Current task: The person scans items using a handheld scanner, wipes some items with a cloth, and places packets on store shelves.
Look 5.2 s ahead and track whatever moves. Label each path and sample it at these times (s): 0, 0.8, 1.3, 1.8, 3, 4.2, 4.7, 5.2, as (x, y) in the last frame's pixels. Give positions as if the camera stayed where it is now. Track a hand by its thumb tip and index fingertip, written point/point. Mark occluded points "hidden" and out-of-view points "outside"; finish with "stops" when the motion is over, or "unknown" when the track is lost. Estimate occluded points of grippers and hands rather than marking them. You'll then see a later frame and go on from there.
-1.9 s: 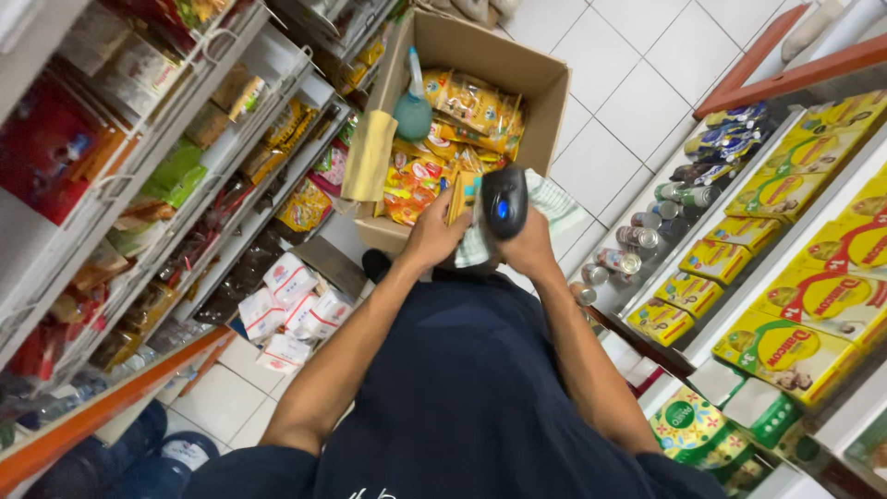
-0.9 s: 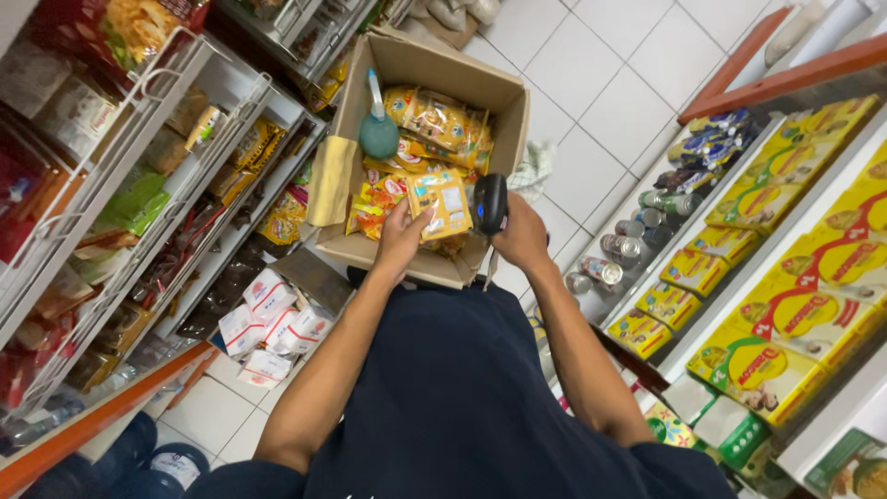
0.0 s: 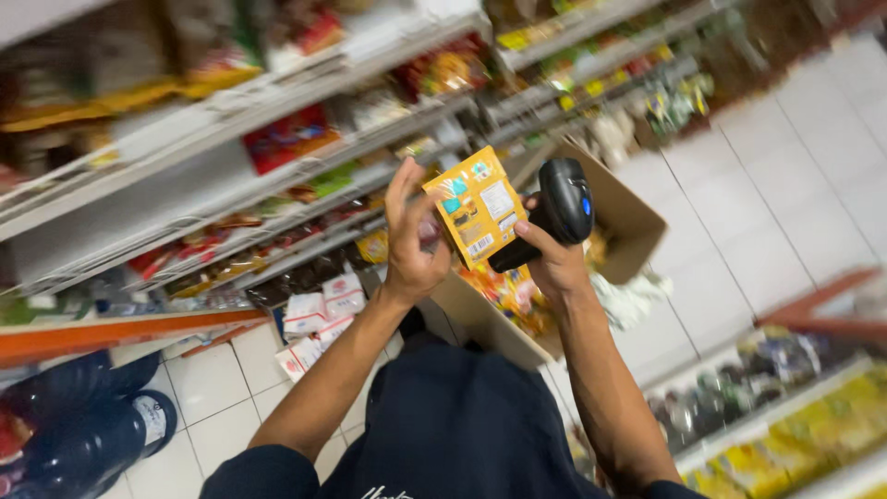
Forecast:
black handheld barcode scanner: (561, 204) (322, 170) (4, 16) outside hidden hidden outside (421, 144)
small yellow coffee sachet pack: (477, 207) (165, 160) outside outside hidden hidden hidden hidden
left hand: (442, 227)/(437, 190) (195, 254)/(76, 163) outside outside unknown
right hand: (519, 230)/(532, 205) (251, 202)/(270, 180) outside outside unknown

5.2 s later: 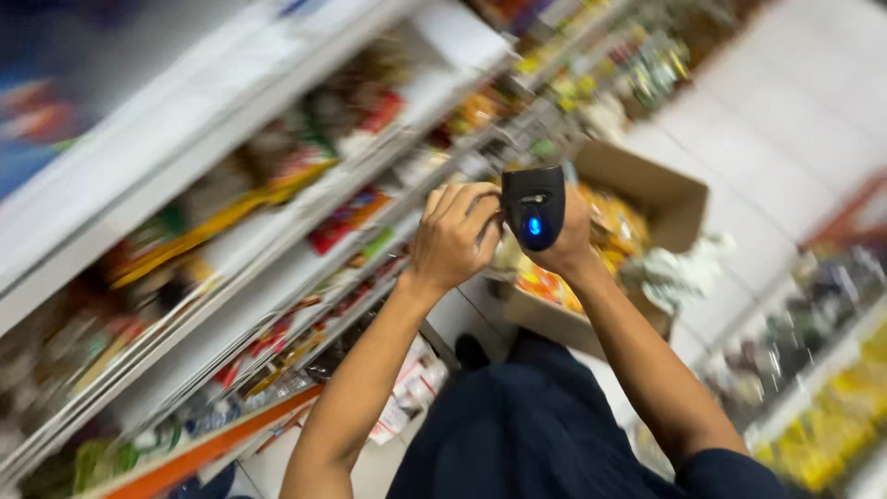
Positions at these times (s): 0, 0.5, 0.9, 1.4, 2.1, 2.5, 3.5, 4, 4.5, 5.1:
black handheld barcode scanner: (534, 207) (619, 225) (604, 232) (635, 215) (655, 197) (679, 202) (673, 191) (678, 199) (668, 205) (683, 226)
white and green checked cloth: (682, 273) (682, 273) (682, 273) (682, 273) (682, 273) (682, 273) (682, 273) (682, 273) (682, 273) (681, 228)
long folded strip of yellow coffee sachets: (613, 219) (613, 219) (613, 219) (613, 219) (611, 179) (633, 192) (625, 238) (632, 242) (617, 242) (601, 247)
left hand: (495, 223)/(497, 206) (568, 251)/(572, 237) (569, 247)/(570, 242) (573, 248)/(574, 239) (578, 245)/(578, 238) (594, 251)/(580, 206) (620, 227)/(603, 200) (624, 213)/(615, 201) (637, 237)/(617, 204) (595, 225)/(606, 232)
right hand: (509, 213)/(519, 193) (599, 242)/(603, 240) (585, 240)/(586, 240) (616, 203)/(619, 208) (624, 187)/(642, 194) (644, 204)/(662, 202) (653, 208)/(649, 197) (666, 206)/(651, 199) (641, 209)/(638, 210) (686, 245)/(700, 217)

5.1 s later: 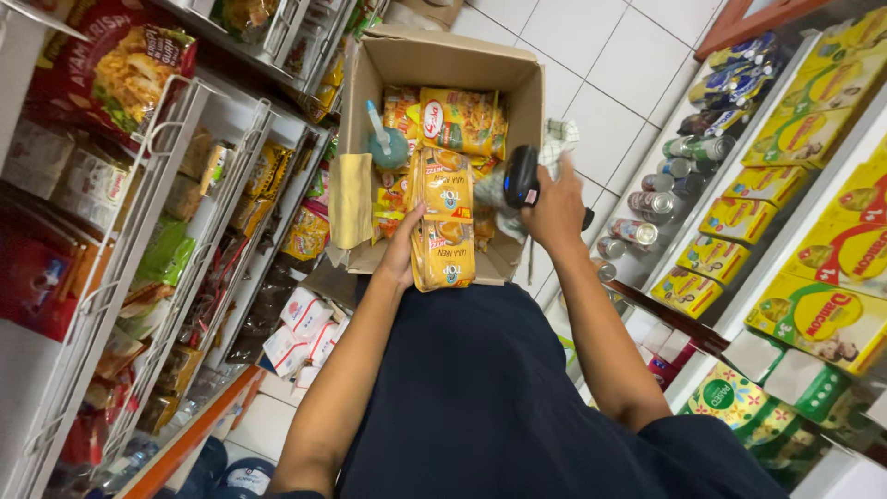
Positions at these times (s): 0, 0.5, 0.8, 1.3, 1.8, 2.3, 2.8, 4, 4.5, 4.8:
black handheld barcode scanner: (521, 177) (471, 174) (435, 189) (440, 209) (453, 196) (490, 188) (494, 183) hidden hidden hidden
white and green checked cloth: (554, 146) (440, 219) (434, 146) (463, 128) (454, 135) (453, 179) (453, 209) (434, 172) (437, 193) (413, 210)
long folded strip of yellow coffee sachets: (442, 219) (410, 205) (417, 238) (426, 252) (423, 218) (416, 209) (394, 220) (395, 202) (395, 187) (403, 148)
left hand: (421, 204)/(446, 198) (403, 194)/(439, 188) (404, 200)/(430, 192) (415, 209)/(437, 205) (405, 204)/(429, 192) (394, 216)/(426, 206) (376, 226)/(406, 205) (371, 199)/(400, 189) (363, 187)/(370, 167) (381, 196)/(408, 175)
right hand: (530, 199)/(537, 164) (450, 214)/(460, 177) (425, 208)/(419, 163) (433, 230)/(421, 184) (436, 220)/(430, 178) (453, 205)/(464, 183) (470, 211)/(471, 193) (429, 248)/(413, 198) (432, 230)/(418, 182) (414, 276)/(386, 240)

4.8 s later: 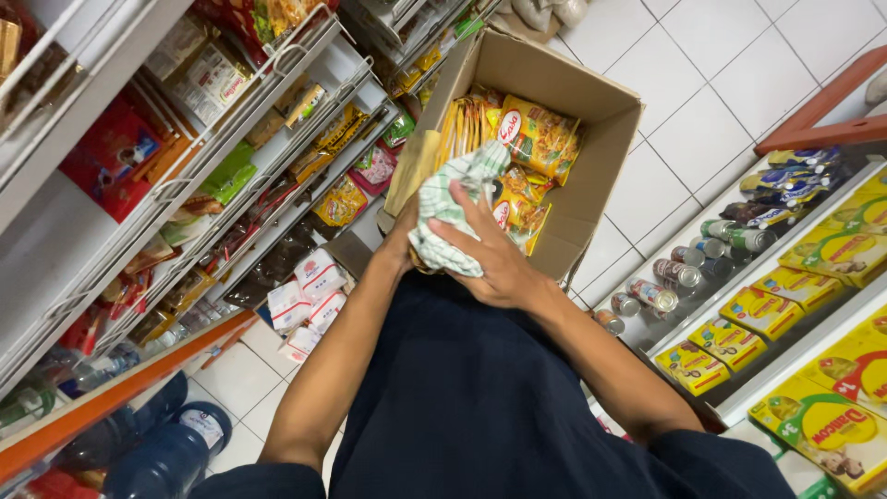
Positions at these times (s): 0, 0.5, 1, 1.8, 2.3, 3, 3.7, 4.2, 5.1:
white and green checked cloth: (452, 205) (443, 204) (453, 140) (442, 123) stops
long folded strip of yellow coffee sachets: (457, 146) (400, 164) (347, 209) (302, 226) (2, 355) hidden hidden hidden hidden
left hand: (427, 182)/(454, 172) (402, 188)/(434, 175) (339, 219)/(371, 201) (303, 259)/(258, 234) (38, 400)/outside unknown
right hand: (443, 264)/(432, 222) (443, 239)/(448, 188) (452, 169)/(465, 133) (318, 239)/(303, 170) (64, 366)/outside unknown

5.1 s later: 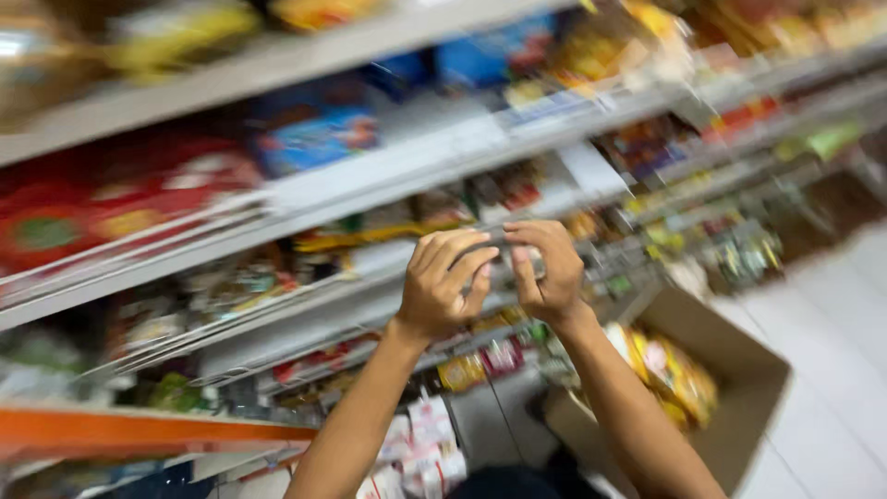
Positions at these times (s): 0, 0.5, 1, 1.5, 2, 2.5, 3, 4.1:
white and green checked cloth: (618, 340) (592, 350) (583, 373) (550, 369) (493, 398) (442, 395) (459, 442) (475, 406)
left hand: (486, 266)/(491, 250) (615, 369)/(622, 348) (616, 377)/(612, 338) (537, 367)/(546, 338) (441, 404)/(428, 395) (351, 422)/(350, 407) (399, 417)/(399, 413) (434, 426)/(420, 415)
right hand: (516, 247)/(513, 235) (647, 362)/(660, 348) (643, 366)/(651, 350) (612, 379)/(617, 357) (539, 423)/(551, 393) (515, 430)/(521, 409) (506, 451)/(500, 441) (495, 405)/(493, 393)

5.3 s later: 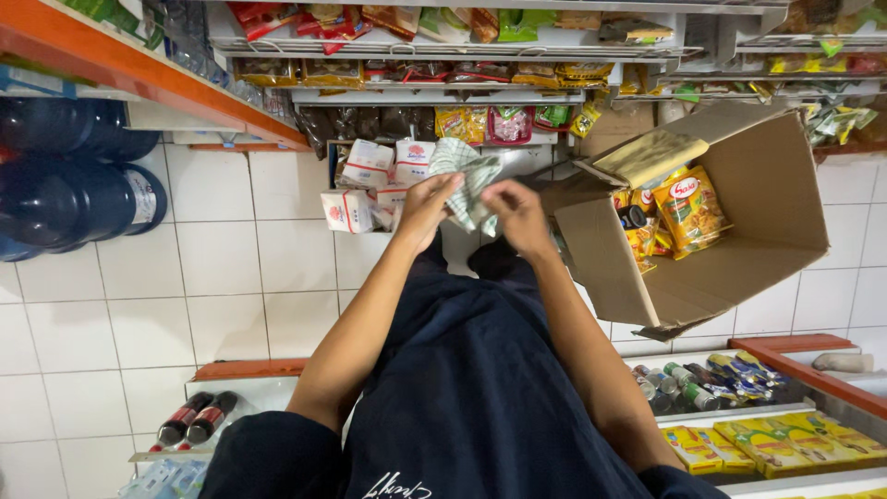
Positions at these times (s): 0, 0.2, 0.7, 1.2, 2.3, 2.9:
white and green checked cloth: (466, 183) (469, 185) (462, 194) (448, 231) (453, 203) (439, 197)
left hand: (455, 181)/(465, 181) (469, 203)/(471, 198) (464, 216)/(465, 210) (455, 232)/(454, 228) (402, 189)/(408, 180) (392, 179)/(403, 167)
right hand: (485, 195)/(484, 196) (477, 214)/(470, 216) (480, 187)/(489, 173) (465, 192)/(468, 183) (526, 195)/(522, 193) (506, 213)/(504, 204)

